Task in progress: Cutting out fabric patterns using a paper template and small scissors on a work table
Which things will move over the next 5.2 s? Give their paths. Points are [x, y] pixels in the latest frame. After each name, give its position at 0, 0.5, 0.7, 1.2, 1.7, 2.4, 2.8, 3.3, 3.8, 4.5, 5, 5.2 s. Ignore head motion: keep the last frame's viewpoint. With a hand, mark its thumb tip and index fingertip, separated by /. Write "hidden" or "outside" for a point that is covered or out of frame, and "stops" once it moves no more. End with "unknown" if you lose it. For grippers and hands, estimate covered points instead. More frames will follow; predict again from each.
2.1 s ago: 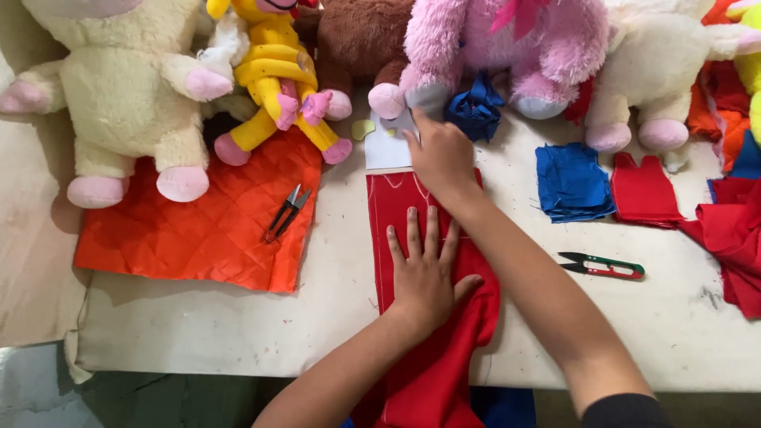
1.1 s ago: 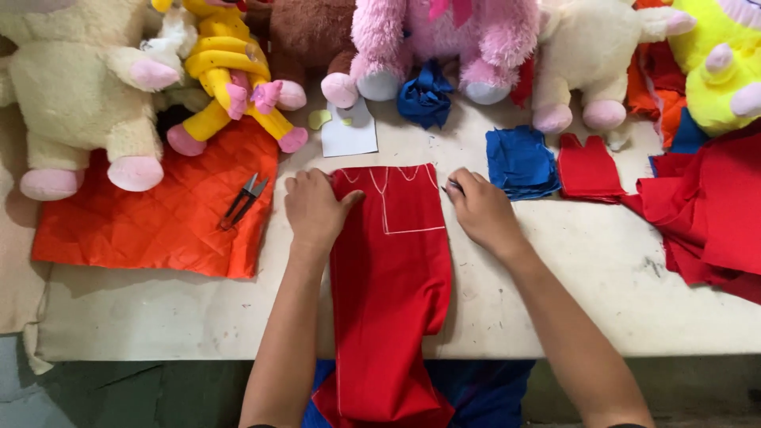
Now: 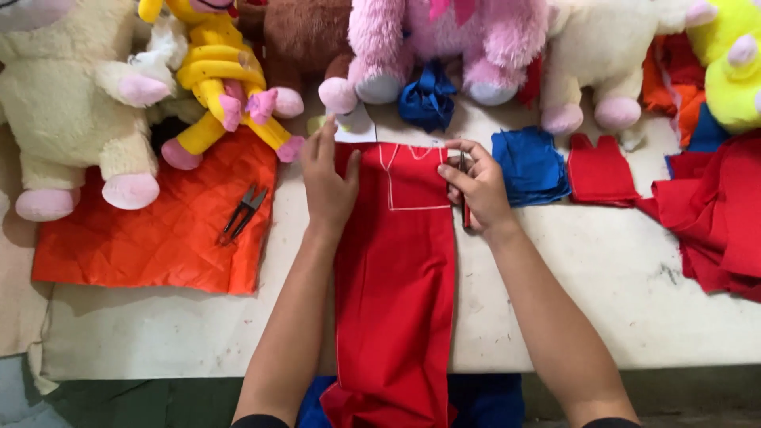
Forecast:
green and red thread snips: [464, 193] [452, 190] [446, 200] [436, 174] [434, 191] [426, 198] [427, 195] [426, 198] [423, 188] hidden hidden hidden
left hand: [359, 148]/[337, 116] [416, 191]/[409, 148] [397, 178]/[404, 177] [404, 177]/[402, 154] [406, 186]/[403, 157] [410, 197]/[409, 158] [410, 194]/[408, 154] [412, 193]/[410, 154] [414, 193]/[412, 153] [411, 181]/[416, 152] [416, 189]/[418, 152] [417, 192]/[419, 153]
right hand: [441, 168]/[448, 145] [424, 188]/[425, 158] [420, 188]/[419, 168] [439, 169]/[424, 172] [436, 185]/[415, 186] [428, 183]/[414, 203] [427, 180]/[414, 201] [419, 170]/[407, 192] stops

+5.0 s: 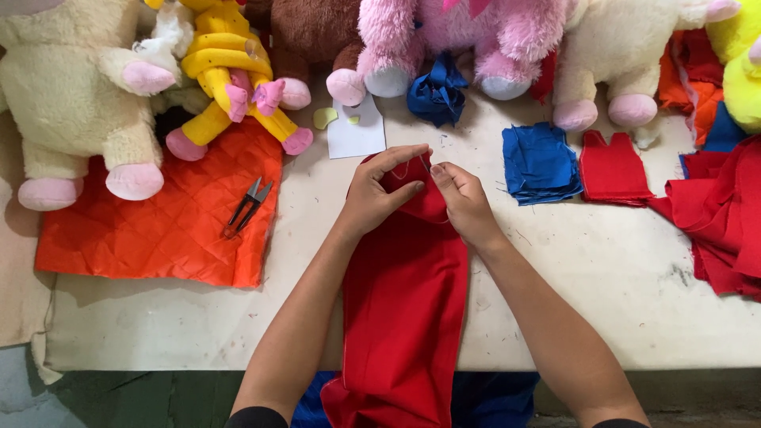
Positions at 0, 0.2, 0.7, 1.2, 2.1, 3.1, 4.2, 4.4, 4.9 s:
green and red thread snips: hidden hidden hidden hidden hidden [441, 190] [466, 154] [473, 99] [461, 72]
small red fabric scrap: hidden hidden hidden hidden hidden hidden hidden [447, 96] [448, 80]
left hand: [425, 184]/[428, 145] [426, 186]/[429, 146] [430, 189]/[432, 143] [432, 194]/[433, 141] [435, 199]/[436, 141] [430, 197]/[429, 140] [412, 181]/[415, 155] stops
right hand: [433, 166]/[417, 185] [432, 165]/[415, 185] [431, 165]/[414, 186] [429, 161]/[418, 187] [428, 155]/[422, 187] [428, 164]/[415, 187] [471, 154]/[466, 146] [456, 100]/[458, 95] [451, 77]/[443, 72]

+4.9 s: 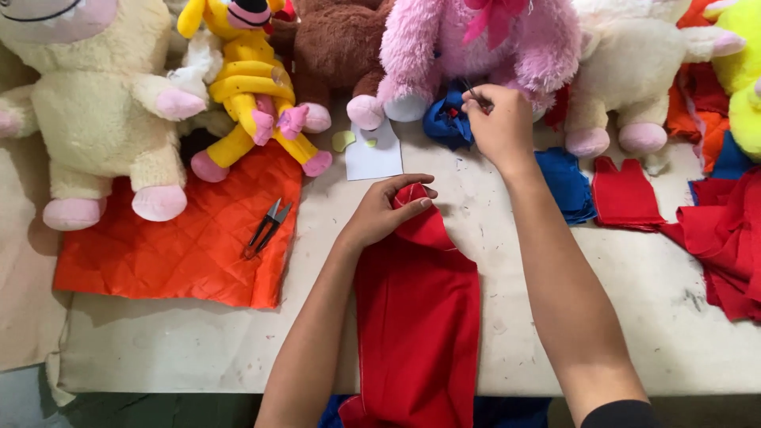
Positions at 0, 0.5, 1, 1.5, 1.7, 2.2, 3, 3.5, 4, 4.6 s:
long red fabric strip with chalk outlines: [416, 303] [418, 308] [419, 307] [435, 294] [447, 282] [428, 282] [421, 283] [412, 295] [411, 295] [416, 264]
green and red thread snips: [479, 101] [470, 155] [460, 214] [495, 184] [508, 181] [519, 182] [508, 189] [507, 197] [501, 195] [529, 179]
left hand: [434, 205]/[435, 179] [435, 205]/[436, 188] [432, 191]/[424, 177] [408, 174]/[386, 156] [411, 175]/[379, 149] [413, 201]/[377, 136] [382, 177]/[398, 153] [380, 206]/[403, 189] [392, 186]/[399, 160] [467, 376]/[487, 314]
right hand: [469, 105]/[462, 100] [455, 142]/[448, 117] [436, 226]/[433, 210] [470, 184]/[467, 181] [487, 185]/[478, 177] [488, 175]/[481, 168] [474, 180]/[481, 163] [507, 179]/[463, 178] [471, 198]/[464, 192] [497, 178]/[502, 171]

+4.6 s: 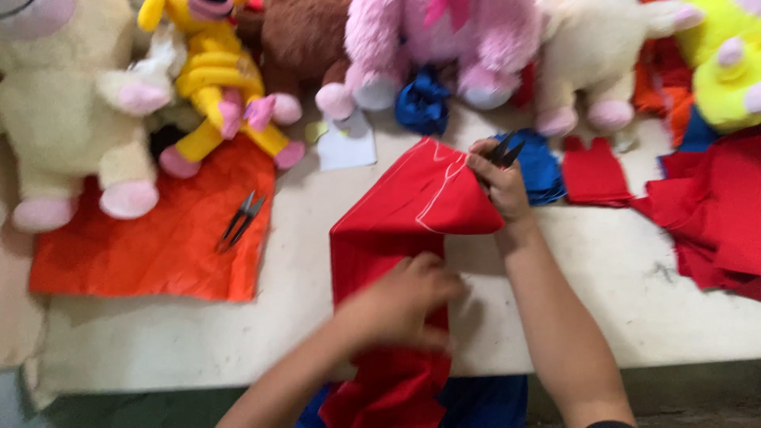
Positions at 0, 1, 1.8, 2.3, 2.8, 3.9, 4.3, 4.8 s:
long red fabric strip with chalk outlines: [392, 250] [320, 230] [315, 222] stops
green and red thread snips: [498, 159] [488, 175] [467, 175] [436, 183] [422, 190] [427, 194] [433, 194] [433, 197]
left hand: [440, 353]/[459, 293] [483, 231]/[461, 210] [430, 190]/[414, 167] [412, 185]/[400, 162] [415, 179]/[400, 162] [417, 188]/[398, 169] [422, 193]/[406, 171] [422, 191]/[408, 174]
right hand: [467, 161]/[472, 153] [459, 158]/[466, 157] [447, 160]/[446, 157] [426, 178]/[422, 178] [423, 173]/[411, 200] [421, 180]/[415, 191] stops

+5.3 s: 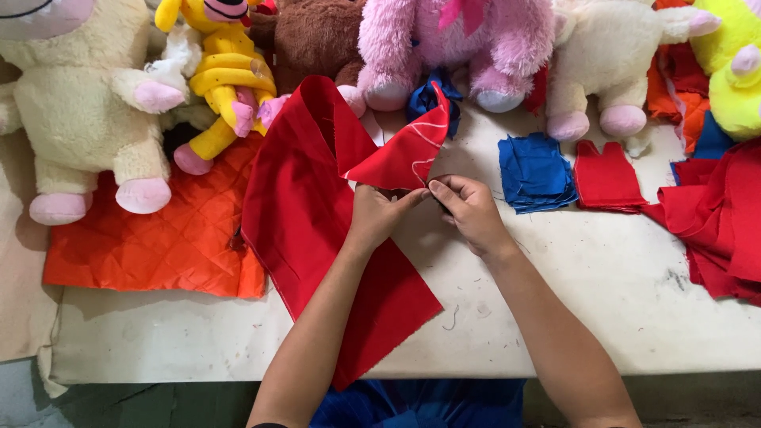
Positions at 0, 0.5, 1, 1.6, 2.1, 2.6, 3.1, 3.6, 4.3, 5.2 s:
green and red thread snips: [442, 202] [443, 203] [444, 203] [446, 204] [445, 205] [444, 204] [444, 205] [474, 188] [485, 179] [456, 190]
left hand: [432, 193]/[417, 176] [433, 197]/[419, 181] [434, 201]/[419, 186] [439, 205]/[424, 191] [444, 201]/[430, 191] [446, 200]/[434, 199] [444, 196]/[431, 198] [410, 184]/[414, 186] [434, 189]/[427, 174] [418, 182]/[405, 161]
right hand: [429, 183]/[424, 192] [429, 180]/[425, 193] [430, 177]/[424, 190] [429, 176]/[426, 193] [429, 170]/[426, 190] [430, 170]/[424, 185] [434, 173]/[431, 189] [483, 158]/[447, 169] [451, 167]/[461, 165] [455, 200]/[447, 188]

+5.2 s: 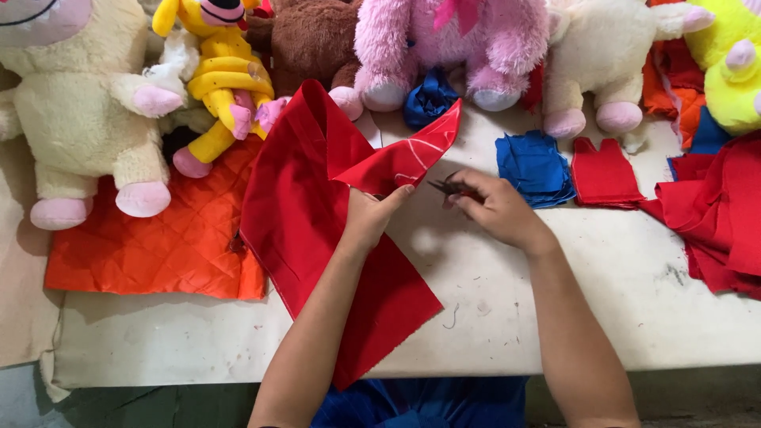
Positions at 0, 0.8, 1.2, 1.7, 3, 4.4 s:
green and red thread snips: [453, 189] [445, 195] [442, 195] [442, 198] [440, 202] [439, 206]
left hand: [415, 182]/[402, 161] [426, 192]/[414, 169] [427, 194]/[416, 170] [428, 197]/[416, 171] [431, 204]/[418, 179] [432, 219]/[422, 187]
right hand: [452, 199]/[444, 187] [441, 186]/[443, 213] [438, 185]/[446, 214] [438, 189]/[443, 213] [433, 190]/[434, 213] [433, 198]/[433, 218]

